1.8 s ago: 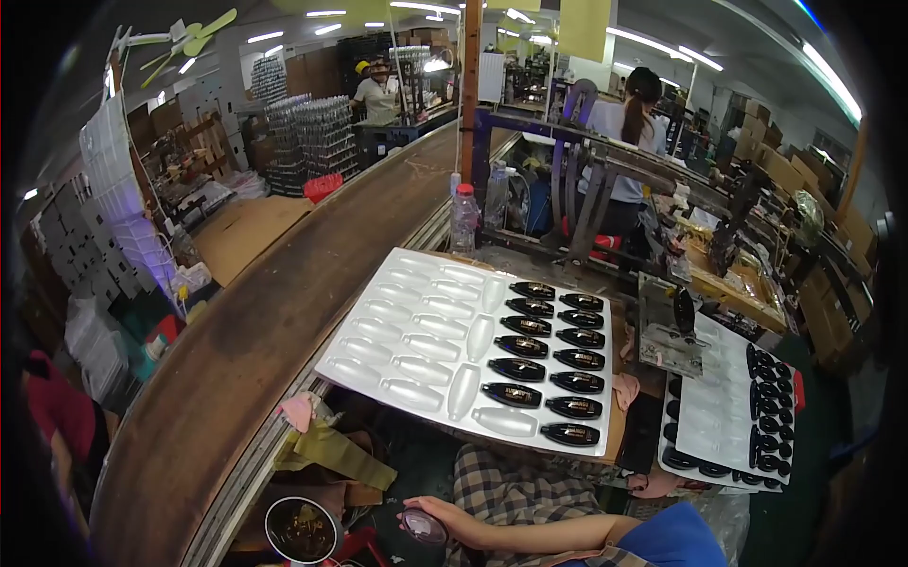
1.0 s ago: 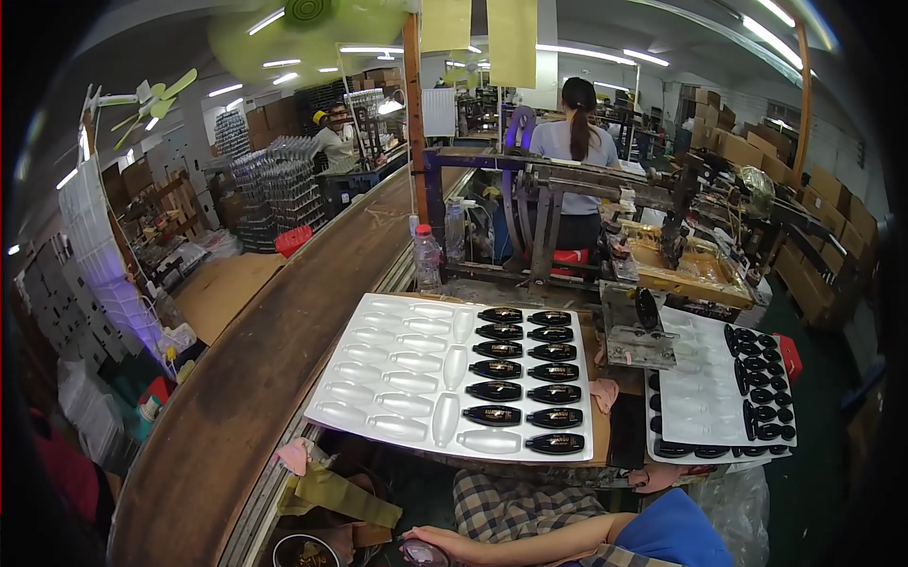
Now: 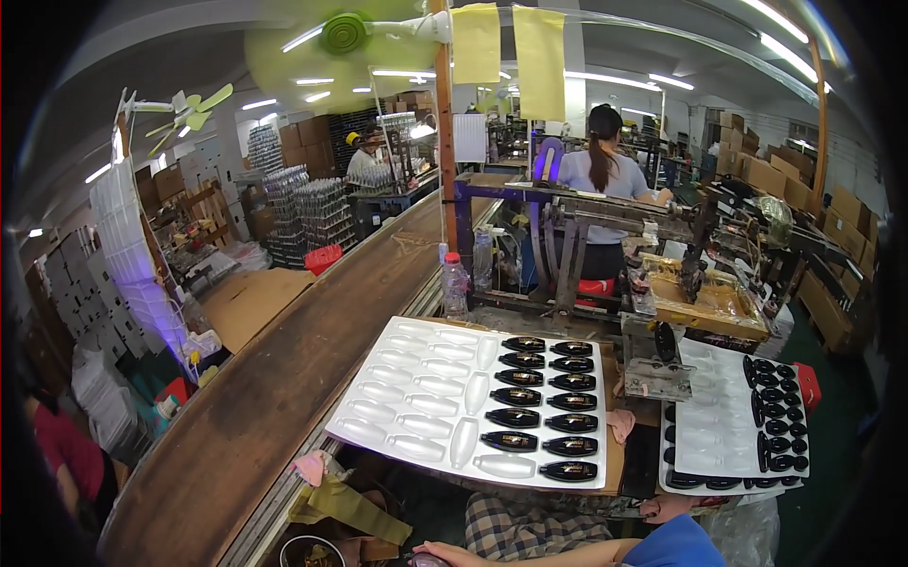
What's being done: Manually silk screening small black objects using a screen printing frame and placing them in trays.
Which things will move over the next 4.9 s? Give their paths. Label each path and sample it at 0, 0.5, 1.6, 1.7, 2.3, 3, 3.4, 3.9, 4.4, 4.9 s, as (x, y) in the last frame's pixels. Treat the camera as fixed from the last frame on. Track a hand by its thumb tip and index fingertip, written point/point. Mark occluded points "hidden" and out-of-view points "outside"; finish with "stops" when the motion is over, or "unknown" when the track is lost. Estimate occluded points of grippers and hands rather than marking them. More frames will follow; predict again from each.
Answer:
metal tea mug with handle: (311, 554) (309, 564) (311, 562) (311, 563) outside outside outside outside outside outside

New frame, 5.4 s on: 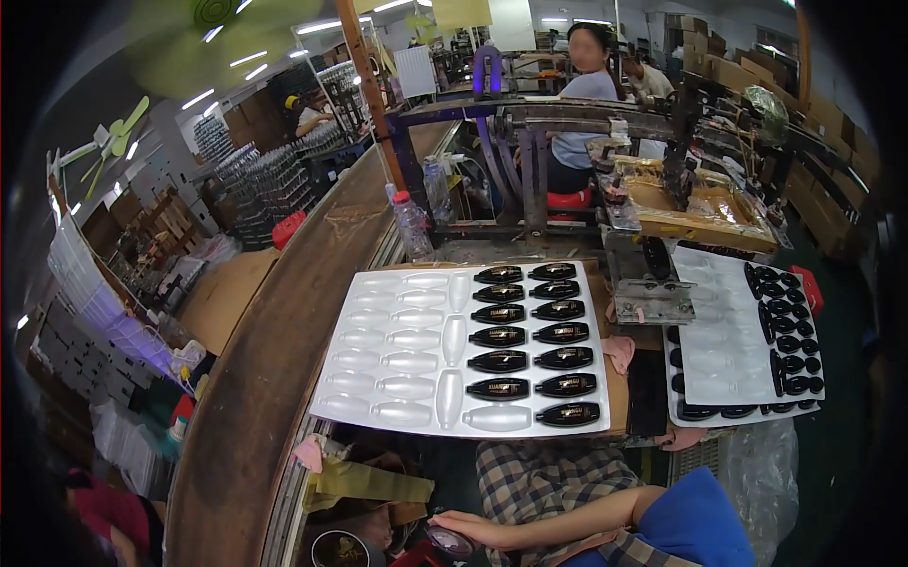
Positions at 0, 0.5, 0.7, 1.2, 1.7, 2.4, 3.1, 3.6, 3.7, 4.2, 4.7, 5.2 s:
metal tea mug with handle: (343, 550) (335, 552) (313, 566) outside outside (343, 556) (373, 559) (377, 564) (379, 564) (381, 566) outside outside
round clear mug lid: (448, 541) (447, 544) (441, 547) (426, 556) (505, 396) (429, 491) (339, 559) (350, 562) (352, 562) outside outside outside
left hand: outside outside outside outside outside outside outside/(443, 566) outside/(446, 564) outside/(448, 563) outside/(449, 564) outside outside
right hand: (438, 517)/(429, 526) (439, 512)/(430, 524) (435, 513)/(433, 533) (437, 507)/(422, 507) (543, 350)/(490, 336) (455, 445)/(429, 446) outside/(390, 524) (421, 566)/(388, 525) (418, 566)/(389, 525) outside/(386, 526) (513, 241)/(451, 126) (504, 509)/(499, 499)

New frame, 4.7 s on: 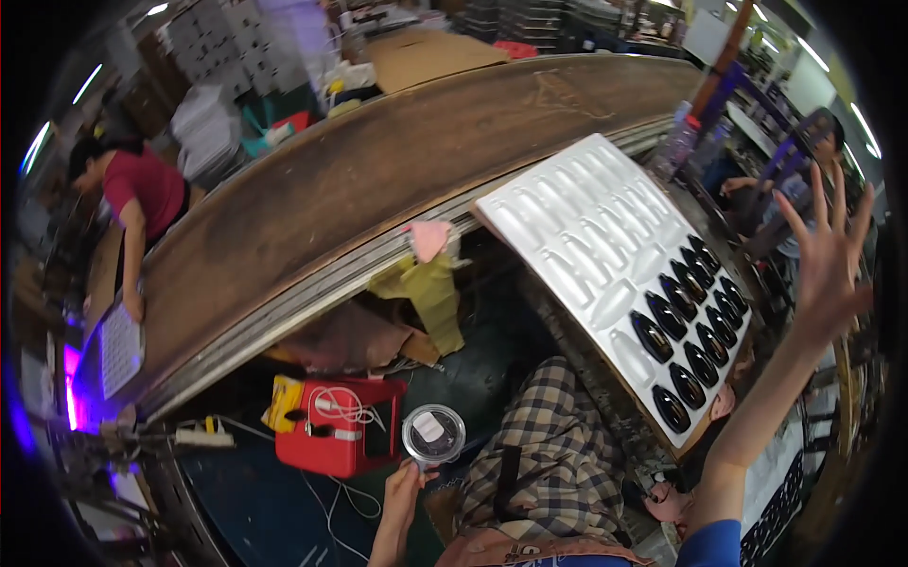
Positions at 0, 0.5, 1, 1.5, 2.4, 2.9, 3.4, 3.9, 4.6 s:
metal tea mug with handle: (433, 438) (333, 472) (295, 461) (316, 465) hidden hidden (338, 480) (338, 480) hidden
round clear mug lid: (433, 432) (328, 468) (289, 459) (309, 463) hidden hidden (331, 478) (331, 478) hidden
left hand: (416, 461)/(426, 481) (363, 494)/(376, 487) (319, 480)/(332, 475) (320, 467)/(329, 462) (480, 418)/(480, 417) (576, 459)/(575, 444) (750, 482)/(745, 485) (714, 512)/(741, 478) (408, 368)/(503, 352)

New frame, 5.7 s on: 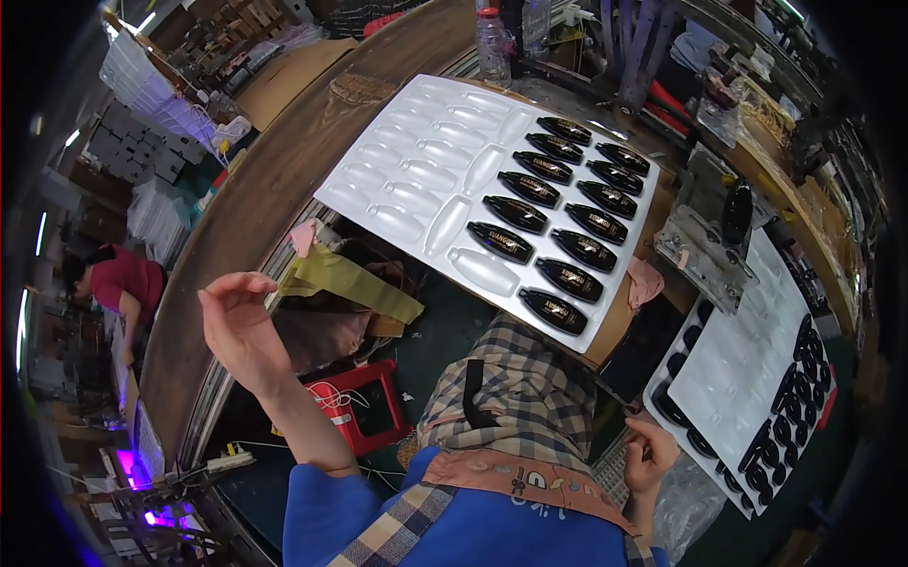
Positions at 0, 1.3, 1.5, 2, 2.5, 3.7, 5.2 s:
glossy black oval bottle: (736, 214) hidden hidden hidden hidden (744, 231) hidden
glossy black oval bottle: (755, 447) (755, 447) (755, 447) (755, 447) (755, 447) hidden (784, 369)
left hand: (201, 299)/(240, 276) (570, 337)/(573, 343) (600, 375)/(598, 377) (585, 368)/(572, 381) (622, 287)/(609, 282) (735, 189)/(742, 163) (713, 197)/(724, 173)
right hand: (626, 437)/(632, 422) (741, 389)/(739, 373) (645, 415)/(638, 400) (570, 422)/(573, 404) (743, 438)/(742, 428) (762, 423)/(781, 419) (793, 387)/(796, 361)

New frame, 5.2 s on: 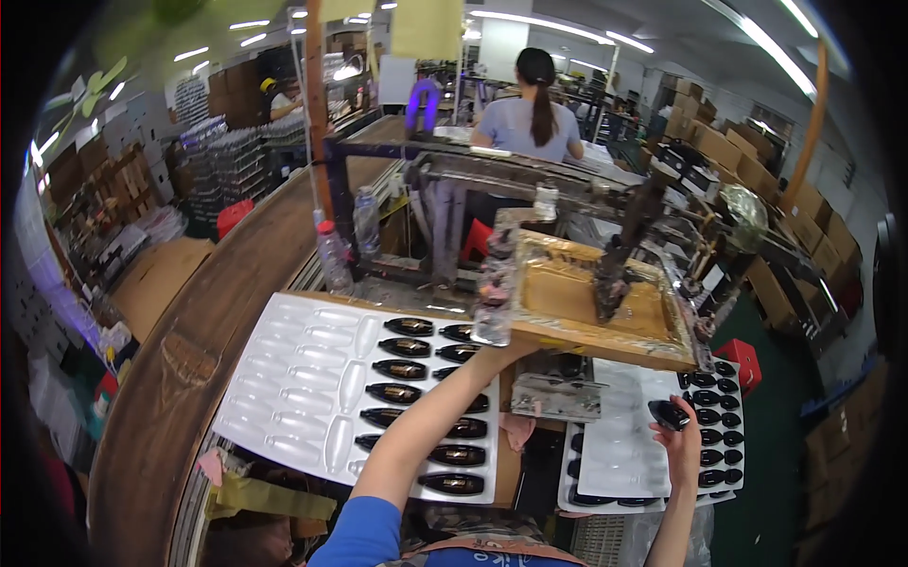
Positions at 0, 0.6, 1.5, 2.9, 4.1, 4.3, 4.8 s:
glossy black oval bottle: (668, 414) (657, 384) (646, 381) hidden hidden hidden (363, 320)
glossy black oval bottle: (689, 412) (689, 412) (689, 412) (685, 408) (681, 408) (635, 384) hidden
left hand: (549, 332)/(552, 308) (523, 302)/(526, 277) (498, 267)/(499, 255) (345, 464)/(341, 466) (520, 310)/(522, 302) (494, 299)/(498, 295) (336, 314)/(339, 308)
right hand: (685, 418)/(678, 399) (650, 398)/(655, 376) (631, 385)/(633, 365) (696, 411)/(700, 391) (687, 402)/(692, 387) (634, 385)/(634, 371) (572, 387)/(579, 359)

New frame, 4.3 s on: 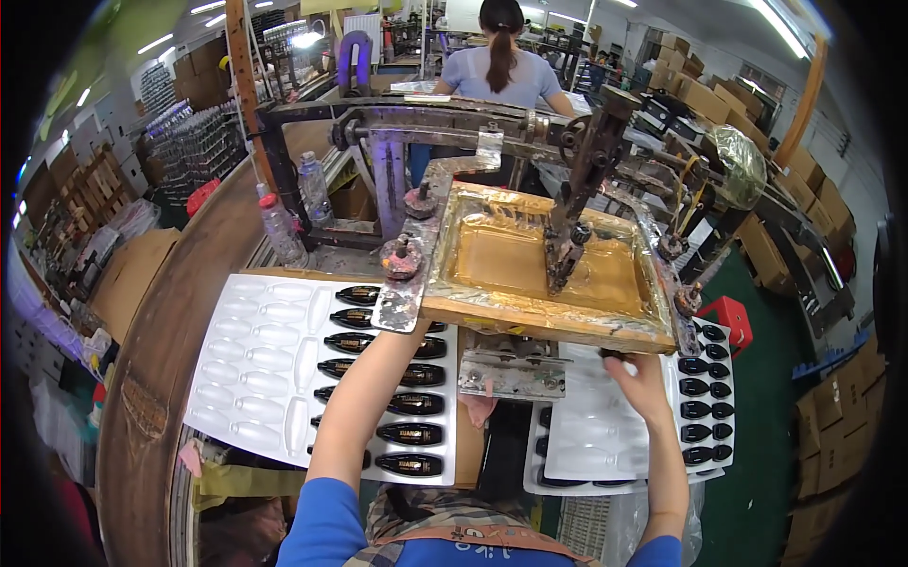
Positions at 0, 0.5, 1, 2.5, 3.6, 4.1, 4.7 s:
glossy black oval bottle: hidden (312, 295) (316, 303) (323, 310) stops
glossy black oval bottle: (614, 353) hidden hidden (440, 334) (480, 468) (486, 478) (485, 481)
left hand: (446, 263)/(452, 258) (286, 290)/(289, 283) (312, 326)/(302, 314) (391, 300)/(397, 291) (411, 467)/(413, 453) (414, 477)/(414, 466) (413, 484)/(411, 476)
right hand: (610, 360)/(610, 343) (535, 363)/(544, 330) (652, 370)/(663, 347) (542, 349)/(546, 329) (514, 487)/(534, 449) (517, 494)/(538, 455) (517, 495)/(537, 454)

